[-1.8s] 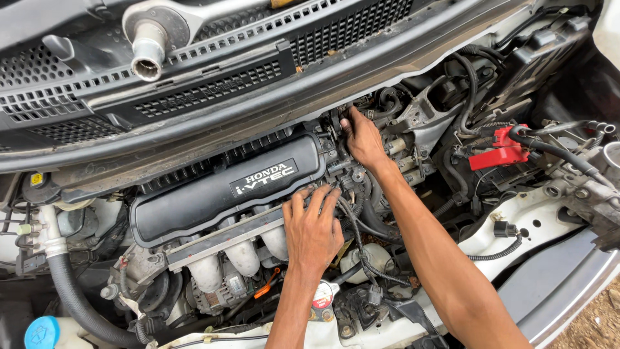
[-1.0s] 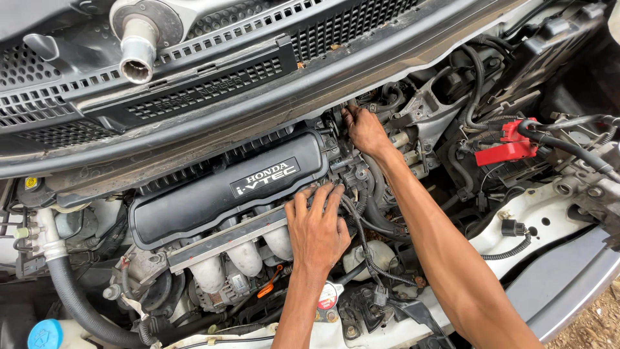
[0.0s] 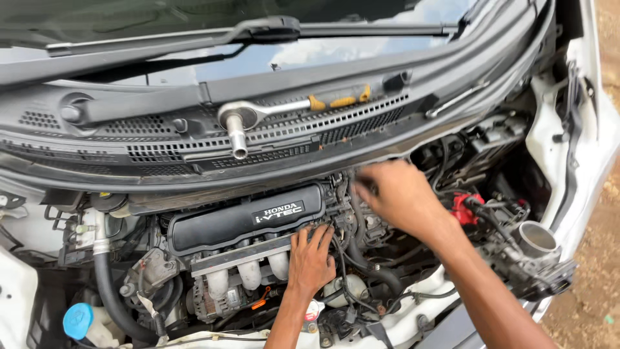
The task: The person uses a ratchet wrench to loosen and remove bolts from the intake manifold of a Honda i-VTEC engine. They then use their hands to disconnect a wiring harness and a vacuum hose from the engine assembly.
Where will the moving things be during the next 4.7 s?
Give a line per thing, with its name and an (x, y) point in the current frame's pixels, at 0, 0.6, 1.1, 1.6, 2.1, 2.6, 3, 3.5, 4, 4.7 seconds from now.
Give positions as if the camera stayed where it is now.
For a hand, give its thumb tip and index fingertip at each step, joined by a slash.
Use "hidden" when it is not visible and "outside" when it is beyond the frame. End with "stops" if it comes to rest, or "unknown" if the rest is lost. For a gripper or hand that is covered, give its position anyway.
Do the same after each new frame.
small silver combination spanner: (457, 99) (457, 99) (466, 140) (474, 179) (359, 189) (352, 185) (343, 180) (342, 189) (342, 198) (349, 191)
left hand: (328, 255)/(332, 228) (327, 252)/(331, 227) (325, 254)/(333, 228) (324, 254)/(330, 229) (327, 249)/(334, 228) (329, 227)/(326, 221) (332, 205)/(341, 185) (329, 193)/(327, 193) (327, 182)/(326, 186) (321, 191)/(320, 197)
right hand: (354, 188)/(359, 187) (357, 143)/(362, 129) (452, 120)/(440, 100) (516, 142)/(497, 153) (358, 184)/(359, 197) (355, 187)/(357, 184) (342, 179)/(343, 178) (341, 194)/(341, 189) (350, 199)/(351, 202) (361, 201)/(362, 195)

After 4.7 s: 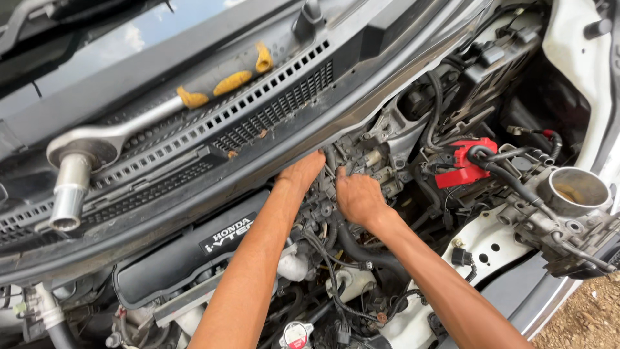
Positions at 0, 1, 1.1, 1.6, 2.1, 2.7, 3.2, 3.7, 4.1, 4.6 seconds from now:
small silver combination spanner: (331, 174) hidden hidden (319, 183) (327, 189) (329, 187) (332, 183) (329, 186) (329, 184) hidden
left hand: (301, 182)/(302, 187) (312, 163)/(310, 174) (314, 162)/(313, 173) (307, 166)/(305, 178) (308, 168)/(307, 167) (310, 172)/(310, 172) (309, 175)/(310, 177) (312, 179)/(314, 181) stops
right hand: (341, 190)/(344, 180) (337, 191)/(329, 178) (334, 194)/(326, 181) (333, 204)/(330, 189) (332, 199)/(338, 201) (329, 194)/(333, 199) (333, 194)/(335, 196) (328, 195)/(331, 195) (332, 196)/(333, 195) (325, 195)/(329, 197)

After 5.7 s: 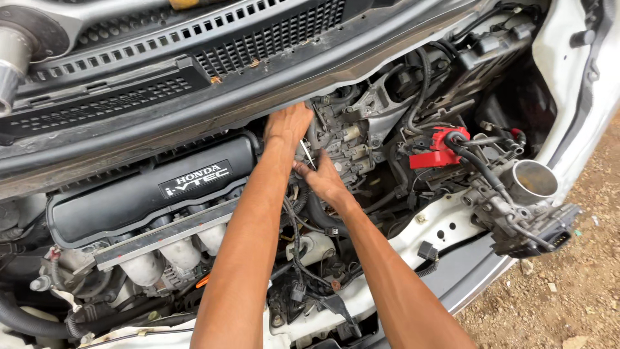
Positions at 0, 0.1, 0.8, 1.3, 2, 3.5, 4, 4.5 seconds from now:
ratchet wrench with yellow-grey handle and socket: (126, 6) (126, 6) (126, 6) (126, 6) (126, 6) hidden (297, 272) (280, 288)
small silver combination spanner: (307, 154) (308, 157) (310, 153) (322, 144) (357, 25) (325, 36) stops
left hand: (295, 123)/(300, 131) (296, 123)/(302, 131) (303, 121)/(308, 130) (309, 129)/(314, 124) (254, 258)/(253, 250) (266, 259)/(268, 264) (209, 273)/(266, 257) (223, 274)/(234, 251)
right hand: (294, 162)/(311, 159) (294, 164)/(310, 160) (297, 165)/(310, 159) (322, 141)/(316, 153) (387, 24)/(386, 20) unknown

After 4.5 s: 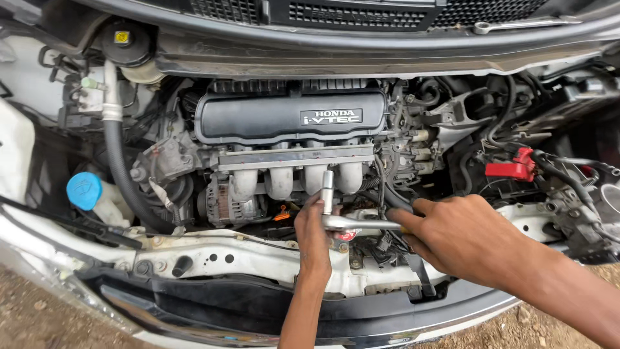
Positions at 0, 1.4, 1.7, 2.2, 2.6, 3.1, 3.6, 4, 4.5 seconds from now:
ratchet wrench with yellow-grey handle and socket: (389, 226) (355, 218) (349, 210) (349, 206) (364, 200) (371, 211) (372, 209) (393, 211) (403, 211)
left hand: (321, 207)/(330, 192) (310, 185)/(324, 180) (306, 171)/(322, 179) (305, 171)/(321, 180) (314, 167)/(324, 173) (327, 182)/(326, 195) (337, 187)/(341, 199) (350, 185)/(340, 179) (373, 182)/(362, 199)
right hand: (408, 236)/(404, 219) (375, 232)/(379, 235) (371, 214)/(371, 225) (368, 205)/(366, 212) (391, 209)/(390, 208) (384, 222)/(397, 219) (398, 215)/(398, 215) (417, 221)/(425, 222) (434, 212)/(434, 230)

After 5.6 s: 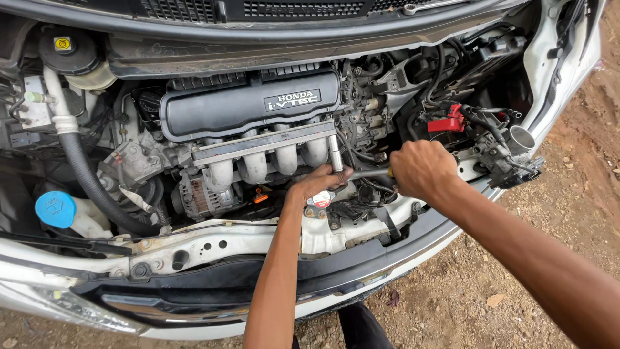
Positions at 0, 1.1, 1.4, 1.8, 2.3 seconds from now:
ratchet wrench with yellow-grey handle and socket: (382, 173) (398, 169) (344, 178) (295, 189) (274, 191)
left hand: (353, 172)/(350, 182) (348, 162)/(352, 171) (287, 169)/(303, 181) (261, 185)/(252, 191) (255, 176)/(257, 190)
right hand: (407, 176)/(412, 173) (428, 150)/(437, 167) (358, 187)/(376, 171) (314, 191)/(313, 189) (292, 194)/(292, 201)

